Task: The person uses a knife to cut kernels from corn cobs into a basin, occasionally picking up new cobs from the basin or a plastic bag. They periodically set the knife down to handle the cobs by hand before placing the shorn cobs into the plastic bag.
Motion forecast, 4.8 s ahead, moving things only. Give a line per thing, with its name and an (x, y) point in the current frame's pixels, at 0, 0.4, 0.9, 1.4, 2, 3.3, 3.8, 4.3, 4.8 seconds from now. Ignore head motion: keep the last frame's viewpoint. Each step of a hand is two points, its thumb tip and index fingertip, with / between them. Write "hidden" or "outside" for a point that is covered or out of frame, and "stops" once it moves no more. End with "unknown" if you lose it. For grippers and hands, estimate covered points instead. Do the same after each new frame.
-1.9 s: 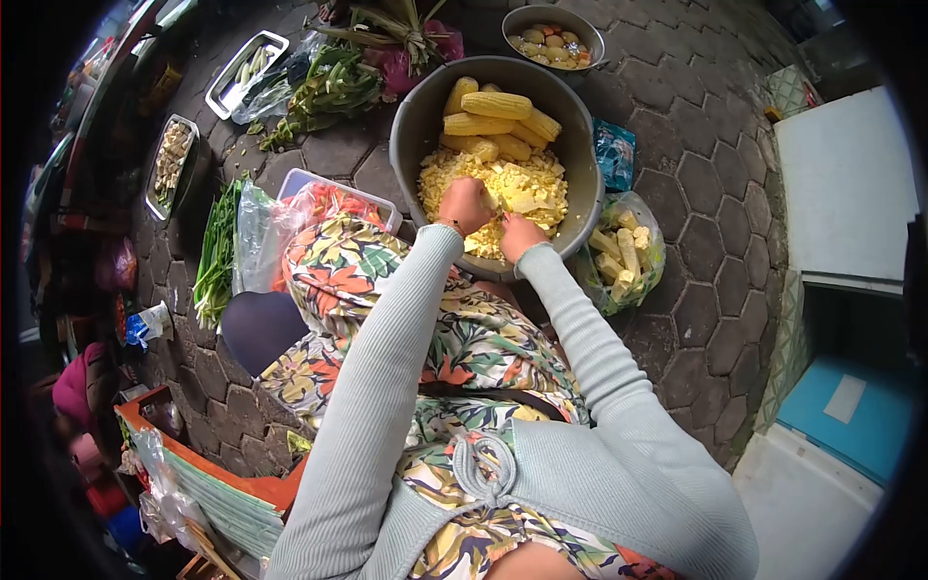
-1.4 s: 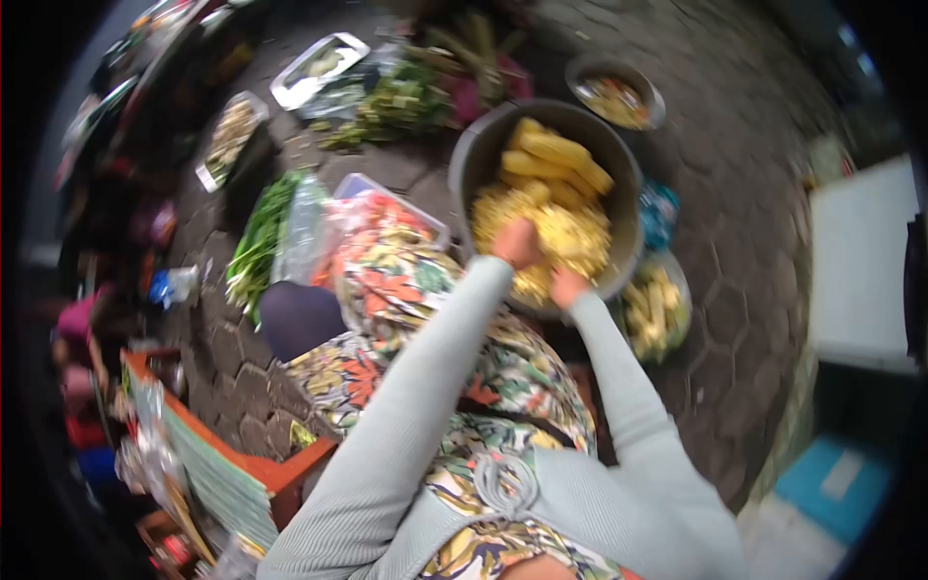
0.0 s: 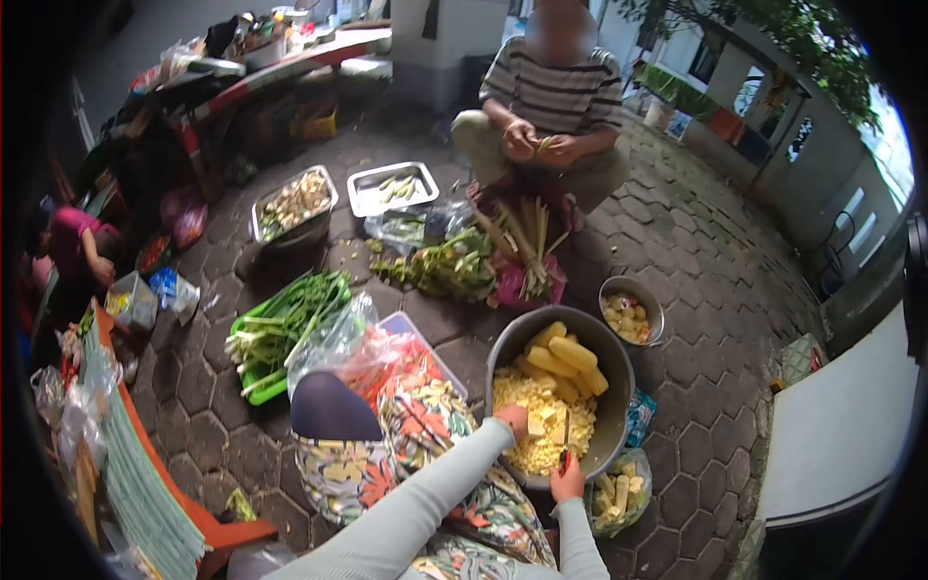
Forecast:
red-handled knife: (564, 447) (577, 445) (580, 452) (576, 452) (552, 437) (548, 438) (537, 442) (544, 442) (552, 442)
left hand: (522, 430)/(518, 425) (524, 432)/(522, 423) (525, 429)/(523, 421) (520, 435)/(512, 425) (539, 425)/(550, 412) (545, 431)/(548, 418) (537, 427)/(538, 412) (546, 422)/(535, 407) (540, 435)/(541, 415)
right hand: (551, 467)/(565, 463) (558, 466)/(566, 463) (560, 466)/(567, 464) (561, 463)/(568, 462) (550, 452)/(551, 458) (546, 453)/(546, 454) (534, 448)/(535, 454) (537, 456)/(540, 459) (549, 452)/(554, 456)

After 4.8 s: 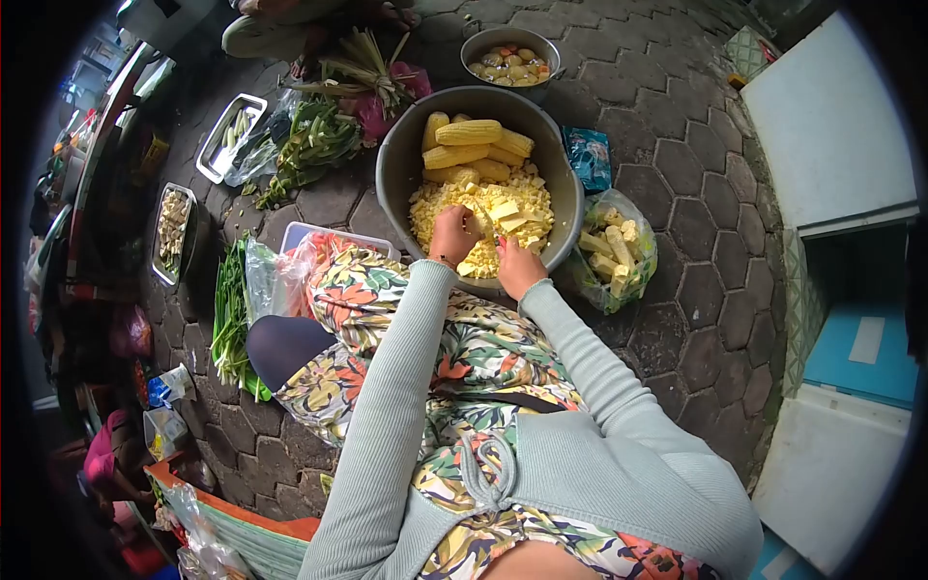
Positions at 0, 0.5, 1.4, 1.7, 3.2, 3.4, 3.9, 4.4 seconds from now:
red-handled knife: (497, 238) (493, 233) (491, 236) (491, 237) (502, 238) (489, 239) (498, 258) (491, 244)
left hand: (482, 236)/(469, 216) (480, 228)/(474, 217) (459, 229)/(452, 221) (472, 235)/(454, 227) stops

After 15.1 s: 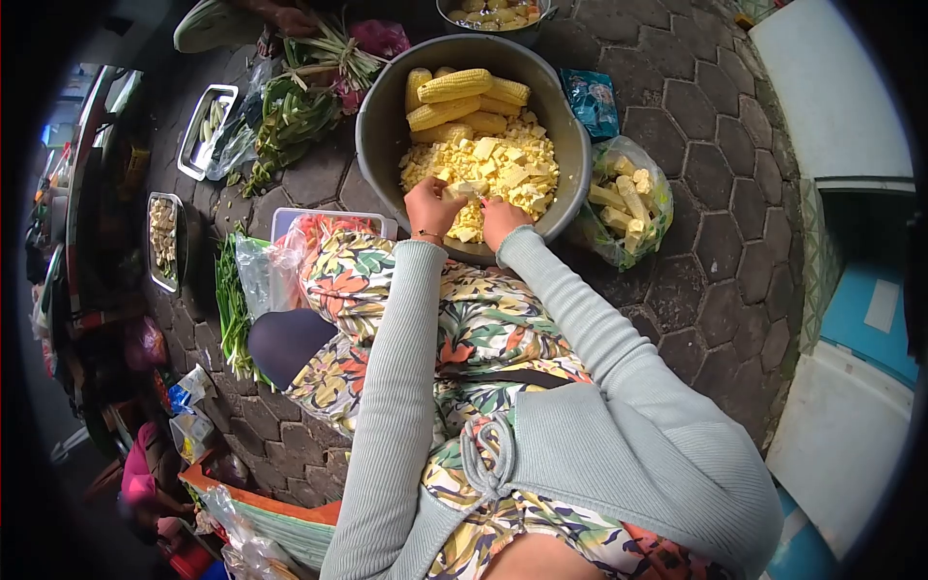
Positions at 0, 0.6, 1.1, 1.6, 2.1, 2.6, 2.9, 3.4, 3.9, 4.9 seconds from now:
red-handled knife: (480, 199) (487, 196) (508, 201) (492, 192) (493, 194) (492, 191) (505, 199) (511, 198) (496, 205) hidden
left hand: (464, 197)/(444, 186) (460, 193)/(438, 199) (455, 195)/(444, 177) (466, 187)/(447, 165) (475, 189)/(458, 182) (475, 189)/(462, 179) (482, 189)/(472, 176) (445, 203)/(442, 177) (454, 198)/(439, 188) (447, 203)/(455, 193)
right hand: (485, 209)/(498, 210) (496, 204)/(504, 201) (509, 213)/(521, 215) (496, 203)/(509, 200) (500, 207)/(512, 203) (498, 202)/(508, 196) (507, 208)/(517, 205) (510, 208)/(523, 211) (503, 215)/(511, 210) (506, 203)/(511, 201)

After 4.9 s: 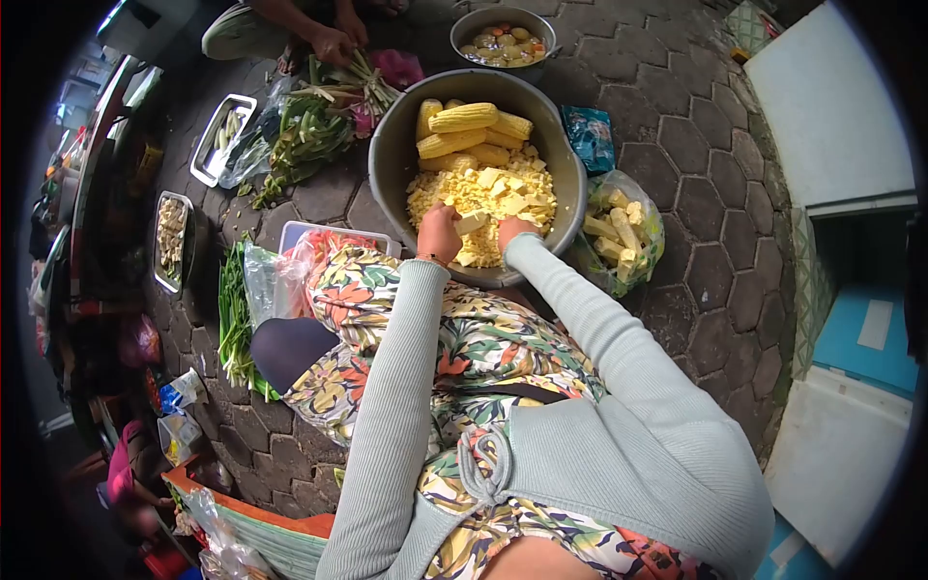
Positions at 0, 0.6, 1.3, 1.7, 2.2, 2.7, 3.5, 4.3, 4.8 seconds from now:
red-handled knife: hidden hidden hidden (501, 217) (522, 239) (660, 197) (700, 214) (613, 195) (565, 219)
partly shorn corn cob: (470, 223) (472, 226) (471, 222) (477, 201) (467, 194) (574, 211) hidden hidden hidden
left hand: (450, 227)/(458, 218) (457, 229)/(465, 223) (460, 227)/(462, 219) (452, 202)/(455, 206) (441, 201)/(445, 201) (562, 202)/(556, 206) (637, 214)/(631, 221) (468, 124)/(467, 106) (472, 130)/(472, 112)
right hand: (505, 231)/(510, 230) (496, 231)/(502, 231) (515, 238)/(520, 235) (512, 215)/(500, 236) (531, 249)/(529, 267) (647, 223)/(666, 213) (679, 226)/(693, 216) (592, 204)/(603, 199) (552, 238)/(564, 232)

